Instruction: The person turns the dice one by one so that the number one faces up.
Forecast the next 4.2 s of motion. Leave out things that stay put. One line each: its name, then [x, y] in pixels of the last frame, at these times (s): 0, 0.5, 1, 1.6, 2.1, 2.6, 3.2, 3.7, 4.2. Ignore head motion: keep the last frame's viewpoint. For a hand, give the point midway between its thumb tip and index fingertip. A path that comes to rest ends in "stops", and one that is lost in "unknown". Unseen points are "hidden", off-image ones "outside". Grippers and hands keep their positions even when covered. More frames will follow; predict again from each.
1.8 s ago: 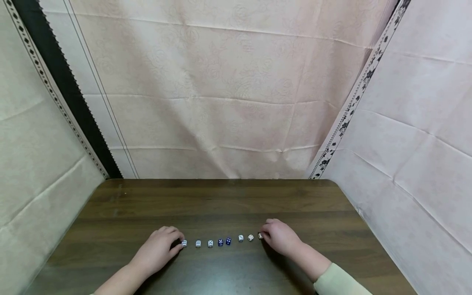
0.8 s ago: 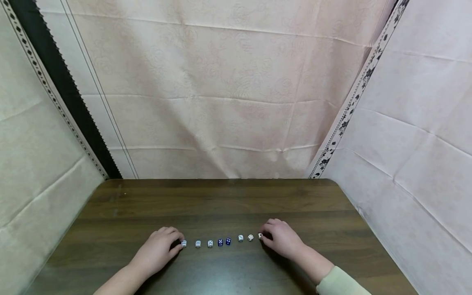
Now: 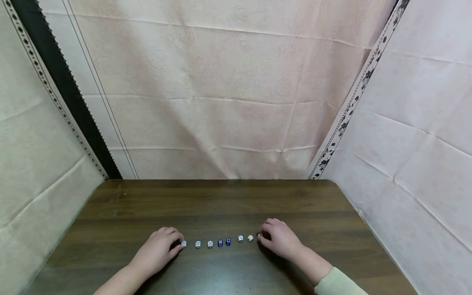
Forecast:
right hand: [257, 236] [251, 238] [250, 239] [248, 239] [248, 239] [247, 239] [248, 239] stops

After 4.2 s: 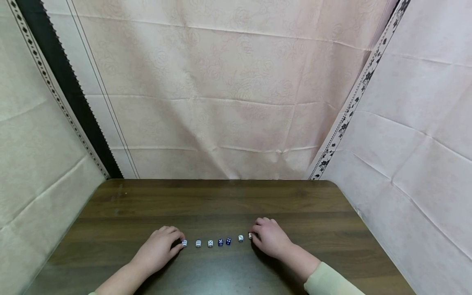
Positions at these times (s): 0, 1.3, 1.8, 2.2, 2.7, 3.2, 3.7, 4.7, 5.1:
right hand: [249, 235] [249, 236] [247, 237] [244, 238] [241, 238] stops

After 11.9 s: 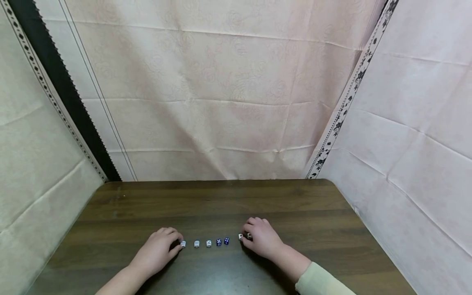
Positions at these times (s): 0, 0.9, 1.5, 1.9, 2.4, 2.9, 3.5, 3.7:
right hand: [239, 237] [234, 237] [228, 241] [226, 241] [226, 241] [229, 239] stops

